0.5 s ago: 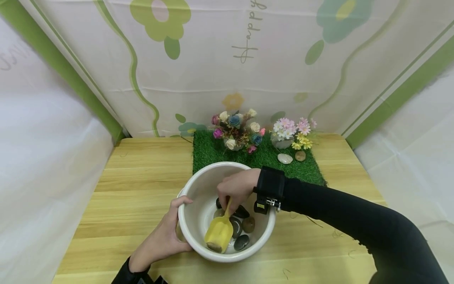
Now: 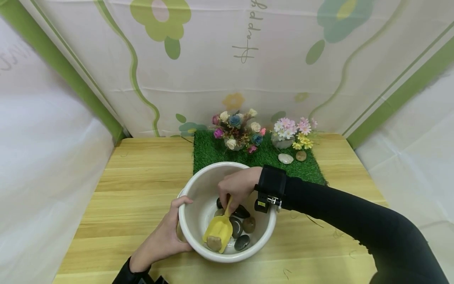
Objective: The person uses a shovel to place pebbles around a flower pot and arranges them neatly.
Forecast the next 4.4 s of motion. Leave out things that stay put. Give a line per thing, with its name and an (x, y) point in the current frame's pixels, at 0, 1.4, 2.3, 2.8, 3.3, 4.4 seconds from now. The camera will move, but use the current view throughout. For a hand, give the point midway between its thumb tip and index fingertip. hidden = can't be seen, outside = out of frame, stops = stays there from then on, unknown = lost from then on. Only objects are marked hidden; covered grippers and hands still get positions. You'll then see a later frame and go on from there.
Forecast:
yellow plastic shovel: (221, 226) (220, 219) (229, 195) (253, 165) (278, 150) (291, 161)
tan pebble: (214, 243) (207, 236) (212, 209) (234, 172) (260, 151) (278, 159)
right hand: (229, 216) (234, 202) (252, 181) (279, 157) (305, 149) (314, 163)

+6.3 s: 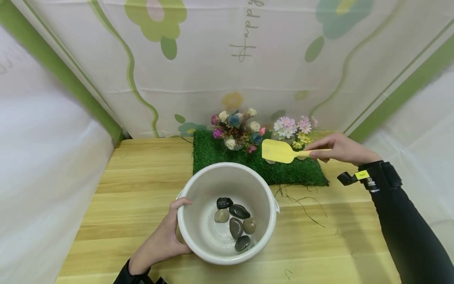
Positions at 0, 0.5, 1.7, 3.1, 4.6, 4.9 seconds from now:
yellow plastic shovel: (284, 152) (257, 162) (230, 197) (224, 203) (217, 226) (217, 226)
pale grey-beige pebble: (221, 216) (221, 216) (221, 216) (219, 220) (208, 238) (207, 238)
right hand: (312, 153) (288, 157) (243, 184) (231, 191) (229, 216) (228, 216)

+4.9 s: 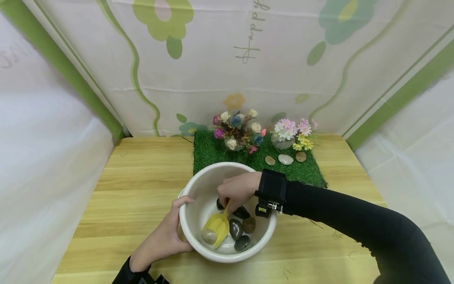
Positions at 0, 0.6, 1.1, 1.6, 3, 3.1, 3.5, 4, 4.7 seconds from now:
yellow plastic shovel: (219, 224) (218, 225) (219, 223) (218, 220) (228, 202) (232, 196) (246, 176) (267, 159) (276, 161)
pale grey-beige pebble: (209, 236) (207, 236) (206, 235) (204, 233) (208, 211) (212, 205) (226, 179) (250, 158) (261, 158)
right hand: (230, 215) (230, 214) (231, 211) (234, 207) (250, 188) (254, 184) (273, 168) (295, 158) (300, 162)

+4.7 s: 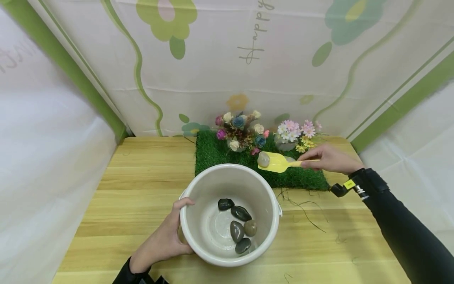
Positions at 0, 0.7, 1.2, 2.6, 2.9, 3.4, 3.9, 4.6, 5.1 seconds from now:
yellow plastic shovel: (279, 163) (266, 165) (264, 163) (287, 157) (286, 148) (258, 154) (234, 182) (231, 202) (233, 205)
pale grey-beige pebble: (264, 160) (252, 162) (251, 161) stops
right hand: (303, 165) (286, 167) (281, 165) (314, 162) (317, 154) (290, 154) (260, 173) (246, 191) (243, 189)

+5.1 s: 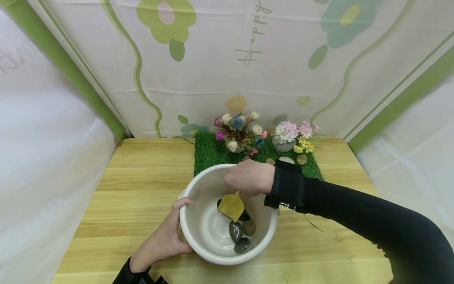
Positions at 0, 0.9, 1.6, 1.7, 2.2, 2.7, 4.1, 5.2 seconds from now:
yellow plastic shovel: (232, 204) (237, 212) (233, 222) (232, 224) (230, 226) (225, 228) (220, 226) (221, 221)
dark grey-brown pebble: (236, 231) (234, 231) (226, 240) (224, 242) (223, 243) (218, 245) (211, 243) (209, 238)
right hand: (242, 189) (241, 195) (241, 204) (240, 205) (236, 214) (233, 218) (230, 213) (236, 205)

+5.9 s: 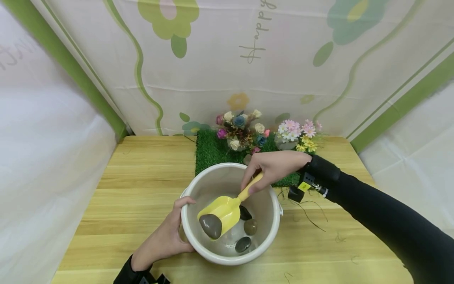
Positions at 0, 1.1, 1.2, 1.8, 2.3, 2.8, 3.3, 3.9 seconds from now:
yellow plastic shovel: (226, 211) (253, 153) (255, 151) (254, 161) stops
dark grey-brown pebble: (211, 226) (236, 154) (239, 151) (240, 159) (240, 159) (240, 160) (239, 160) (235, 159)
right hand: (247, 194) (278, 152) (280, 151) (275, 162) (271, 163) (268, 162) stops

